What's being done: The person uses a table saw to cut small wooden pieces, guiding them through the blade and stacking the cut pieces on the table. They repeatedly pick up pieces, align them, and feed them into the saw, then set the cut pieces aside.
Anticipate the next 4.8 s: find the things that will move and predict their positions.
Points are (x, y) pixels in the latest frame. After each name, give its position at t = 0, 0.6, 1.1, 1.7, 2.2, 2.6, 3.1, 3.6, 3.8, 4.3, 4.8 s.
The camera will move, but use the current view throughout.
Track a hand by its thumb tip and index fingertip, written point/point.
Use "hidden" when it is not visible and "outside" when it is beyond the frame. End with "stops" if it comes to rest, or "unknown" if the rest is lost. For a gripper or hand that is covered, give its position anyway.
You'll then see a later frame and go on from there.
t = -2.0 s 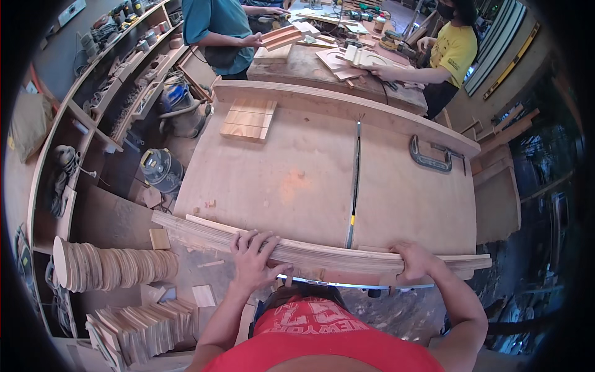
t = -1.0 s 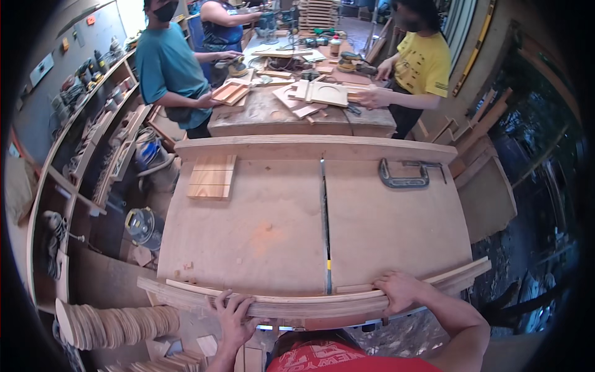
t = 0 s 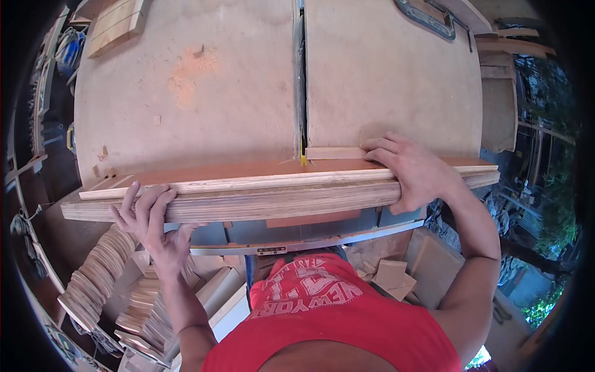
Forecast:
plywood crosscut sled: (284, 79) (279, 71) (280, 75) (278, 82) (279, 80) (279, 75) (277, 43) (284, 27) (283, 32) (283, 28) (284, 42)
small wooden strip: (342, 153) (340, 137) (338, 140) (336, 139) (337, 139) (336, 138) (336, 143) (338, 131) (335, 135) (336, 135) (334, 149)
left hand: (208, 220)/(170, 192) (204, 204)/(165, 174) (204, 207)/(163, 181) (204, 208)/(163, 177) (203, 203)/(165, 173) (202, 202)/(166, 176) (202, 206)/(168, 180) (205, 193)/(177, 166) (207, 195)/(178, 169) (208, 195)/(177, 168) (210, 210)/(181, 185)
right hand: (396, 201)/(371, 156) (399, 188)/(371, 142) (399, 192)/(370, 142) (396, 187)/(361, 137) (394, 187)/(363, 140) (396, 188)/(362, 140) (388, 192)/(361, 145) (380, 176)/(355, 133) (376, 182)/(354, 136) (381, 186)/(356, 139) (376, 199)/(354, 152)

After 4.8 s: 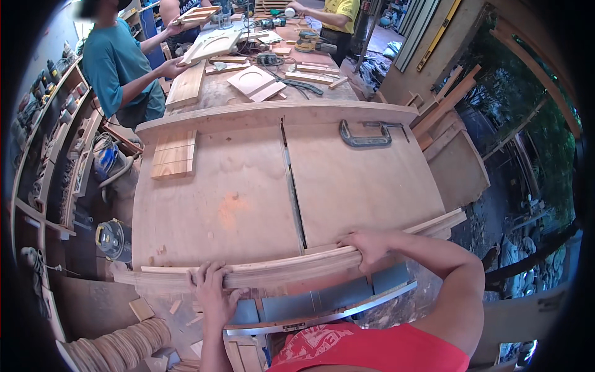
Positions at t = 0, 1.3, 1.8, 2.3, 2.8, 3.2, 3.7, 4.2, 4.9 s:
plywood crosscut sled: (284, 187) (286, 184) (288, 184) (259, 171) (280, 182) (282, 179) (287, 184) (307, 189) (322, 181)
small wooden strip: (325, 247) hidden hidden hidden hidden hidden hidden hidden (419, 215)
left hand: (247, 292)/(229, 271) (245, 277)/(227, 260) (240, 274)/(223, 256) (215, 276)/(194, 248) (225, 280)/(207, 254) (232, 278)/(213, 253) (237, 276)/(217, 250) (333, 297)/(317, 295) (405, 204)/(391, 198)
right hand: (363, 270)/(340, 246) (355, 259)/(348, 240) (352, 258)/(345, 238) (338, 262)/(334, 250) (345, 266)/(344, 249) (346, 262)/(340, 241) (362, 261)/(353, 234) (419, 235)/(409, 212) (425, 222)/(416, 213)

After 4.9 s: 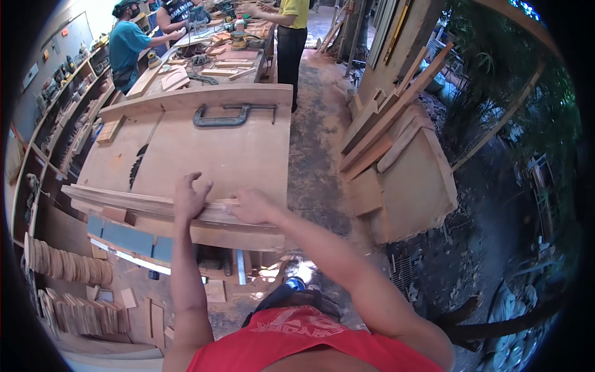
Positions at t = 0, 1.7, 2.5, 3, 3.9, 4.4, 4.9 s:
small wooden strip: (226, 202) (328, 84) (308, 91) (327, 110) (318, 106) stops
left hand: (208, 184)/(196, 174) (194, 113)/(172, 118) (198, 112)/(179, 114) stops
right hand: (225, 211)/(234, 201) (334, 98)/(330, 98) (314, 100)/(313, 101) (332, 116)/(333, 119) (324, 113)/(324, 117) stops

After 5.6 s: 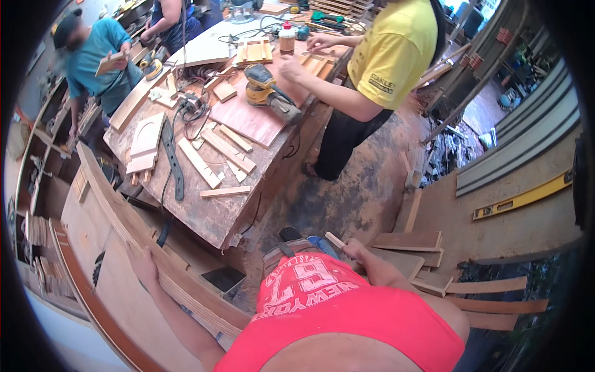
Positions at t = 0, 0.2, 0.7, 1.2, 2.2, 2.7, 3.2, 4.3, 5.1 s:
small wooden strip: (338, 244) (340, 243) (333, 230) (267, 173) (248, 129) (243, 128) stops
left hand: (146, 251)/(126, 243) (147, 252)/(127, 244) (147, 252)/(127, 244) (146, 252)/(126, 244) (151, 251)/(129, 244) (150, 253)/(129, 246) (148, 252)/(127, 243) (143, 242)/(123, 237) (144, 234)/(125, 230)
right hand: (341, 250)/(341, 250) (345, 250)/(345, 249) (337, 235)/(337, 235) (272, 186)/(270, 183) (257, 136)/(260, 128) (272, 158)/(275, 140) (346, 251)/(350, 247) (350, 267)/(350, 261) (350, 282)/(351, 275)

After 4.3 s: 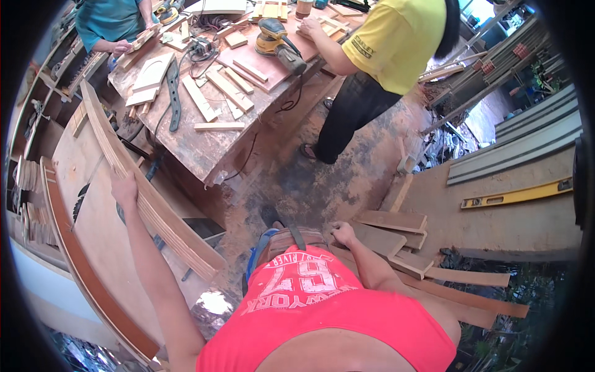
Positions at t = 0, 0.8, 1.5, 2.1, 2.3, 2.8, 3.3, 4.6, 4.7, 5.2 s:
left hand: (129, 171)/(111, 165) (132, 162)/(113, 158) (133, 162)/(115, 159) (132, 162)/(113, 159) (133, 161)/(113, 158) (132, 161)/(113, 157) (132, 162)/(113, 159) (131, 163)/(112, 158) (131, 163)/(113, 158) (129, 158)/(110, 155)
right hand: (331, 232)/(332, 226) (329, 248)/(331, 241) (327, 247)/(332, 241) (324, 247)/(327, 241) (325, 246)/(327, 241) (322, 246)/(326, 241) (321, 246)/(325, 240) (318, 247)/(323, 240) (319, 247)/(324, 240) (320, 231)/(321, 223)

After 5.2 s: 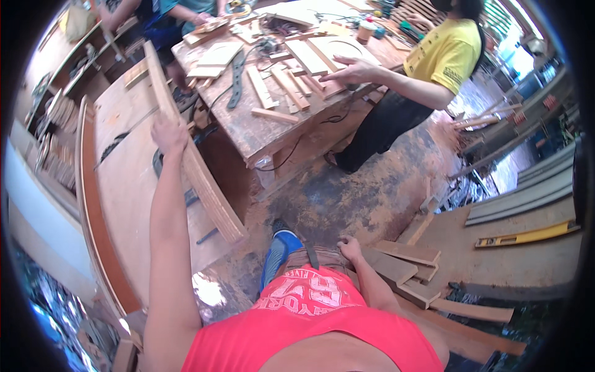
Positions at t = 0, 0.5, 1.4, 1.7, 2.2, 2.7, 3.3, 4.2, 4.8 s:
plywood crosscut sled: (125, 160) (125, 160) (125, 160) (125, 160) (125, 160) (125, 160) (125, 160) (123, 145) (129, 141)
wooden panel with round recess and two pegs: (330, 56) (330, 56) (254, 88) (213, 127) (194, 273) (203, 198) (202, 191) (146, 218) (147, 220)
left hand: (180, 119)/(163, 110) (222, 121)/(228, 132) (234, 118)/(228, 114) (183, 181)/(180, 172) (160, 330)/(154, 311) (111, 326)/(104, 308) (118, 324)/(120, 322) (88, 146)/(93, 142) (91, 147)/(96, 143)
right hand: (339, 243)/(341, 236) (352, 243)/(353, 237) (348, 224)/(349, 218) (342, 188)/(341, 177) (181, 307)/(165, 275) (143, 234)/(153, 224) (152, 198)/(167, 185) (110, 220)/(124, 235) (113, 218)/(131, 229)

